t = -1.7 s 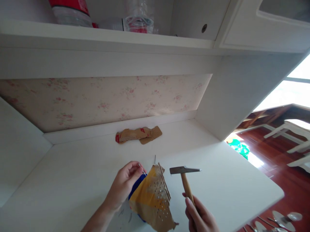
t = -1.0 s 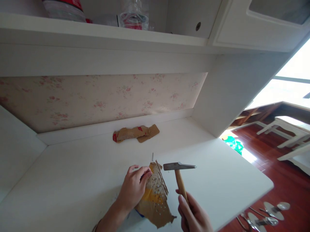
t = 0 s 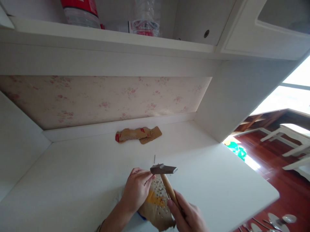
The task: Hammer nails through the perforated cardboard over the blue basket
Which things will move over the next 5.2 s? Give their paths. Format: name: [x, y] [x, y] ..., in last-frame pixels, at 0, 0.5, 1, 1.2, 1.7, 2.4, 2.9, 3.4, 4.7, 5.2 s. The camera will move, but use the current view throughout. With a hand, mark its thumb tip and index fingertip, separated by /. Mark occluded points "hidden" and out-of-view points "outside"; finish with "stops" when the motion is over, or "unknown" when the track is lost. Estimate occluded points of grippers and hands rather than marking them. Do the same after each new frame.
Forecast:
perforated cardboard with yellow tape: [156, 201] [156, 201] [156, 201] [156, 201] [156, 200] [156, 200] [157, 200] [157, 201] [152, 196] [152, 196]
left hand: [153, 175]/[156, 181] [154, 175]/[156, 180] [154, 176]/[157, 178] [153, 177]/[156, 180] [155, 177]/[157, 177] [155, 179]/[156, 172] [156, 179]/[156, 172] [159, 182]/[157, 172] [157, 160]/[150, 161] [157, 158]/[152, 160]

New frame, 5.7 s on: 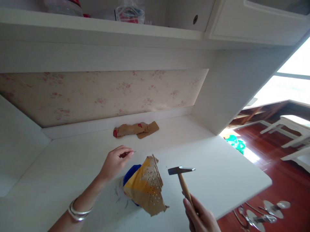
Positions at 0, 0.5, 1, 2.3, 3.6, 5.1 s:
hammer with wooden handle: [183, 184] [174, 181] [172, 181] [167, 183] [165, 179] [160, 180]
thin metal nail: [134, 152] [138, 157] [143, 162] [147, 169] [148, 169] hidden
left hand: [132, 152]/[134, 154] [146, 162]/[152, 160] [145, 160]/[147, 164] [148, 168]/[149, 163] [148, 169]/[149, 169] [147, 170]/[149, 174]
right hand: [183, 199]/[181, 199] [174, 195]/[171, 198] [172, 196]/[170, 201] [168, 197]/[168, 205] [165, 193]/[162, 195] [161, 196]/[157, 192]

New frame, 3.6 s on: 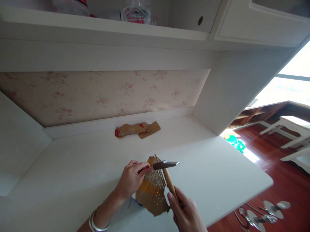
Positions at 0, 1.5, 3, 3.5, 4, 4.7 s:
left hand: [150, 168]/[152, 169] [150, 170]/[152, 173] [151, 170]/[150, 177] [151, 171]/[151, 177] [150, 170]/[152, 175] [151, 169]/[150, 174]
right hand: [168, 192]/[165, 194] [165, 195]/[160, 192] [165, 193]/[161, 186] [165, 193]/[161, 186] [166, 195]/[162, 188] [168, 196]/[164, 187]

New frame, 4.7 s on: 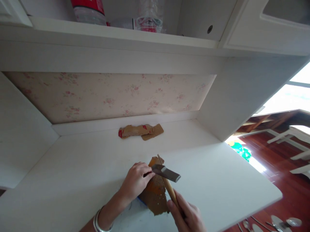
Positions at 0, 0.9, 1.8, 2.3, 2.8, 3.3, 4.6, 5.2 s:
hammer with wooden handle: [169, 186] [172, 182] [170, 181] [172, 181] [190, 179] [196, 186] [180, 168] [179, 164]
left hand: [153, 173]/[152, 178] [161, 179]/[159, 169] [162, 180]/[159, 168] [161, 180]/[158, 168] [158, 171]/[157, 164] [122, 165]/[113, 179] [132, 174]/[124, 186] [132, 174]/[126, 186]
right hand: [170, 202]/[165, 192] [174, 198]/[172, 191] [173, 197]/[170, 194] [173, 196]/[170, 195] [190, 193]/[187, 189] [193, 196]/[189, 198] [178, 170]/[180, 168] [161, 177]/[161, 177]

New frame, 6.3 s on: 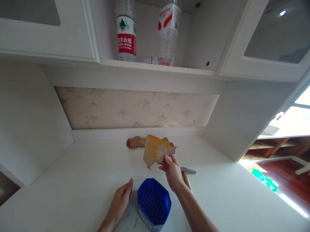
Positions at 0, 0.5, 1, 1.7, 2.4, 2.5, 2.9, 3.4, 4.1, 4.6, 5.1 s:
perforated cardboard with yellow tape: [157, 150] [144, 151] [144, 149] [144, 151] [144, 154] [147, 158] [152, 160] [153, 161] [147, 156] stops
left hand: [134, 179]/[127, 193] [141, 163]/[140, 169] [142, 156]/[142, 159] [139, 158]/[137, 158] [145, 159]/[143, 156] [145, 160]/[144, 156] [148, 163]/[149, 162] [150, 165]/[149, 165] [142, 156]/[143, 156] [142, 157]/[142, 156] [144, 158]/[145, 157]
right hand: [165, 154]/[163, 153] [150, 155]/[148, 154] [148, 155]/[146, 154] [150, 161]/[151, 156] [152, 160]/[150, 156] [158, 155]/[154, 153] [156, 155]/[155, 156] [155, 156]/[154, 155] [148, 163]/[146, 162] [146, 166]/[144, 168] [147, 165]/[145, 172]

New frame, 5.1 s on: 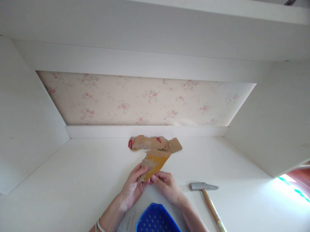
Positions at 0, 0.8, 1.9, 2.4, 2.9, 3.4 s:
perforated cardboard with yellow tape: [154, 164] [150, 161] [151, 161] [144, 161] [140, 156] [158, 162]
left hand: [149, 168]/[149, 165] [147, 165]/[145, 160] [149, 171]/[147, 165] [144, 166]/[140, 159] [141, 161]/[137, 158] [152, 167]/[153, 160]
right hand: [152, 176]/[149, 184] [156, 170]/[152, 166] [157, 173]/[153, 172] [161, 170]/[158, 169] [158, 170]/[154, 172] [159, 174]/[155, 166]

